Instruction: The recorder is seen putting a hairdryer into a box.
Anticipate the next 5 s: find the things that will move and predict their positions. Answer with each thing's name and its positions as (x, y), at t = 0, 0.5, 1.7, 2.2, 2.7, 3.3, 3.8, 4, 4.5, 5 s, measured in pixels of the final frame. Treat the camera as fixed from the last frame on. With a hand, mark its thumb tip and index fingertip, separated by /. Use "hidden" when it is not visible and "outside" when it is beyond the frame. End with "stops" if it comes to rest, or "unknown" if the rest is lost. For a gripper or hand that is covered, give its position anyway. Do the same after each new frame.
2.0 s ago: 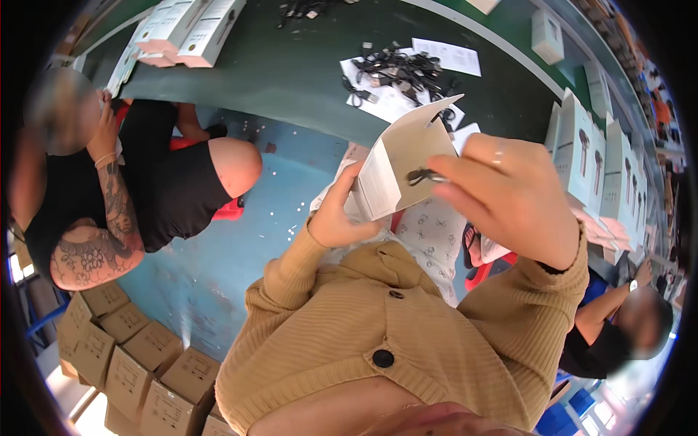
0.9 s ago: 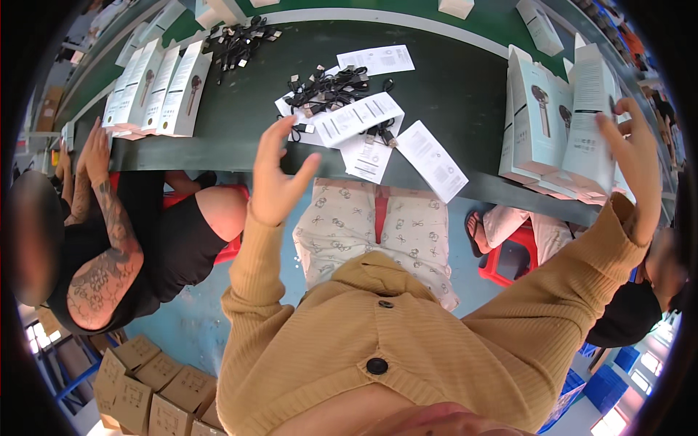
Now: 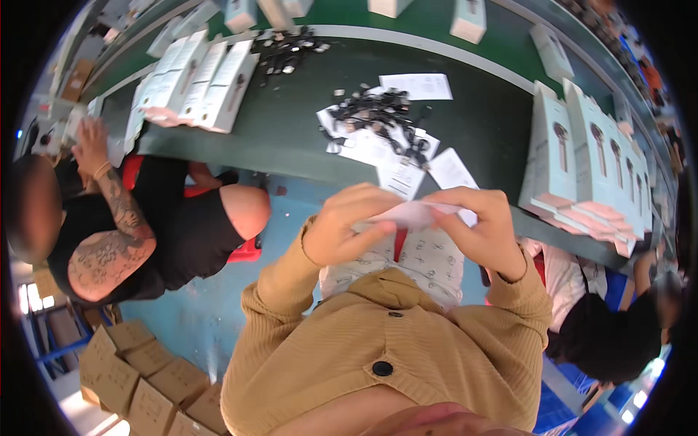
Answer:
white hairdryer box: (204, 78) (210, 80) (377, 214) (363, 215) (371, 204) (447, 171) (662, 175) (649, 185) stops
white hairdryer box: (229, 85) (229, 85) (229, 85) (229, 85) (229, 85) (229, 85) (229, 85) (229, 85) (228, 99) (234, 101)
white instruction leaflet: (420, 214) (445, 190) (381, 216) hidden hidden hidden hidden hidden hidden hidden
coiled black USB cable: hidden hidden (328, 92) (358, 71) (412, 141) hidden hidden hidden hidden hidden
left hand: (385, 225)/(389, 201) (247, 98)/(219, 75) (373, 263)/(349, 203) (364, 261)/(334, 208) (376, 251)/(341, 201) (456, 253)/(428, 161) (422, 218)/(418, 172) (359, 195)/(354, 159) (229, 100)/(201, 95) (251, 136)/(211, 118)
right hand: (440, 213)/(436, 185) (475, 194)/(467, 181) (406, 215)/(386, 198) (359, 65)/(355, 60) (430, 150)/(415, 134) (443, 268)/(466, 217) (665, 197)/(676, 179) (659, 198)/(667, 187) (452, 188)/(460, 163) (433, 82)/(447, 67)

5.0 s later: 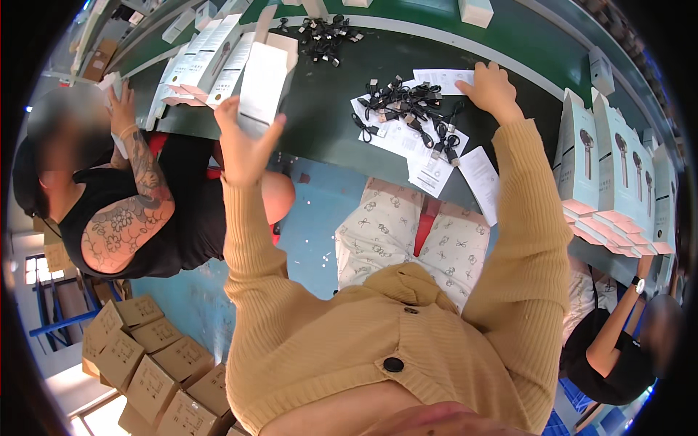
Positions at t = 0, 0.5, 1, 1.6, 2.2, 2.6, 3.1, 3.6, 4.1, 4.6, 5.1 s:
white hairdryer box: (265, 82) (382, 164) (392, 189) (348, 185) (353, 176) (331, 180) (339, 167) (337, 188) (330, 160) (647, 198) (666, 210)
stack of white hairdryer boxes: (609, 174) (609, 174) (609, 174) (609, 174) (609, 174) (609, 174) (609, 174) (609, 174) (609, 174) (609, 174) (615, 188)
white instruction leaflet: (445, 82) (489, 81) (401, 182) hidden hidden hidden hidden hidden hidden hidden hidden
coiled black USB cable: hidden hidden hidden (375, 79) (346, 206) (328, 204) (331, 192) (318, 196) hidden hidden hidden
bunch of black USB cables: (327, 38) (327, 38) (327, 38) (327, 38) (327, 38) (341, 42) (395, 86) (394, 80) (392, 75) stops
left hand: (280, 118)/(239, 98) (371, 218)/(352, 157) (377, 247)/(371, 191) (342, 233)/(324, 187) (349, 234)/(329, 180) (334, 227)/(317, 183) (334, 215)/(322, 172) (334, 231)/(310, 184) (347, 214)/(344, 164) (560, 165)/(540, 134) (599, 174)/(560, 135)
right hand: (464, 79)/(477, 65) (525, 85)/(516, 73) (411, 179)/(403, 154) (367, 81)/(370, 78) (328, 67)/(325, 37) (306, 59)/(309, 33) (336, 67)/(329, 47) (305, 50)/(304, 49) (363, 123)/(371, 61) (646, 253)/(663, 240) (661, 227)/(677, 227)

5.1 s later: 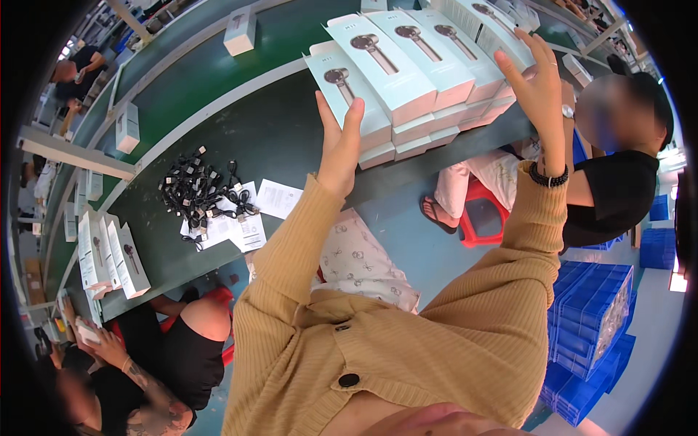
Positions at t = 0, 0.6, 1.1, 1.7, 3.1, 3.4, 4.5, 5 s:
white hairdryer box: (496, 33) (534, 44) hidden hidden hidden hidden hidden hidden
white hairdryer box: (129, 259) (129, 259) (129, 259) (129, 259) (249, 252) (256, 246) (253, 260) (234, 265)
stack of white hairdryer boxes: (409, 82) (465, 72) (496, 53) (441, 69) stops
white instruction leaflet: hidden hidden hidden (288, 213) (293, 196) (297, 166) (232, 243) (239, 274)
left hand: (357, 98)/(324, 99) (427, 74)/(390, 64) (496, 78)/(471, 57) (125, 242)/(124, 213) (263, 293)/(233, 249) (273, 286)/(235, 246) (275, 300)/(249, 254) (267, 304)/(234, 265)
right hand: (499, 53)/(522, 31) (550, 109)/(568, 98) (535, 147)/(542, 130) (322, 233)/(304, 210) (322, 211)/(310, 202) (321, 155)/(313, 149) (235, 219)/(226, 218) (209, 153)/(209, 141)

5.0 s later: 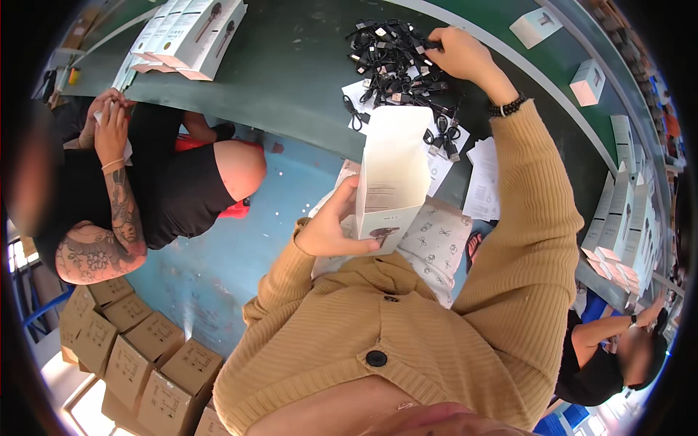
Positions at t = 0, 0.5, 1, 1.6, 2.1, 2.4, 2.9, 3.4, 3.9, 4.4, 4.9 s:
white hairdryer box: (390, 185) (423, 195) (516, 196) (596, 203) (601, 211) stops
white hairdryer box: hidden hidden (294, 40) (265, 32) (302, 58) (414, 151) (441, 200) (370, 186) (413, 197) (474, 191) (575, 185)
white instruction leaflet: hidden hidden hidden (473, 173) (473, 169) (491, 171) (504, 185) (362, 189) (397, 199) (433, 210) hidden
coiled black USB cable: (430, 46) (530, 189) hidden hidden hidden hidden hidden hidden hidden hidden hidden
coiled black USB cable: hidden hidden hidden hidden hidden hidden hidden (445, 63) (558, 203) hidden hidden
left hand: (377, 245)/(374, 177) (394, 246)/(396, 181) (477, 267)/(468, 172) (262, 57)/(230, 28) (289, 105)/(255, 69) (377, 220)/(348, 154) (382, 256)/(385, 186) (367, 261)/(364, 191) (389, 254)/(383, 188) (439, 283)/(443, 203) (399, 203)/(391, 129)
right hand: (427, 51)/(432, 41) (514, 180)/(510, 158) (465, 262)/(504, 220) (588, 209)/(602, 203) (475, 214)/(479, 199) (511, 191)/(514, 185) (575, 214)/(579, 202) (456, 66)/(461, 51) (526, 173)/(520, 156) (483, 287)/(522, 239) (565, 214)/(587, 198)

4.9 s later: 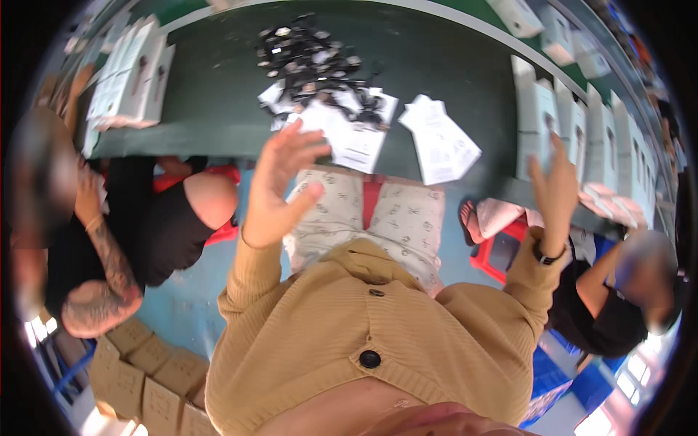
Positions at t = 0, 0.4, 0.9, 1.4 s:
white hairdryer box: (537, 122) (560, 126) stops
white hairdryer box: (140, 71) (140, 71) (135, 68) (308, 128)
white instruction leaflet: (438, 144) (438, 144) (436, 141) (486, 112)
left hand: (324, 188)/(300, 120) (161, 110)/(128, 101) (140, 79)/(115, 75) (291, 204)/(270, 142)
right hand: (538, 158)/(558, 135) (498, 138)/(515, 108) (445, 185)/(437, 150) (535, 135)/(535, 122)

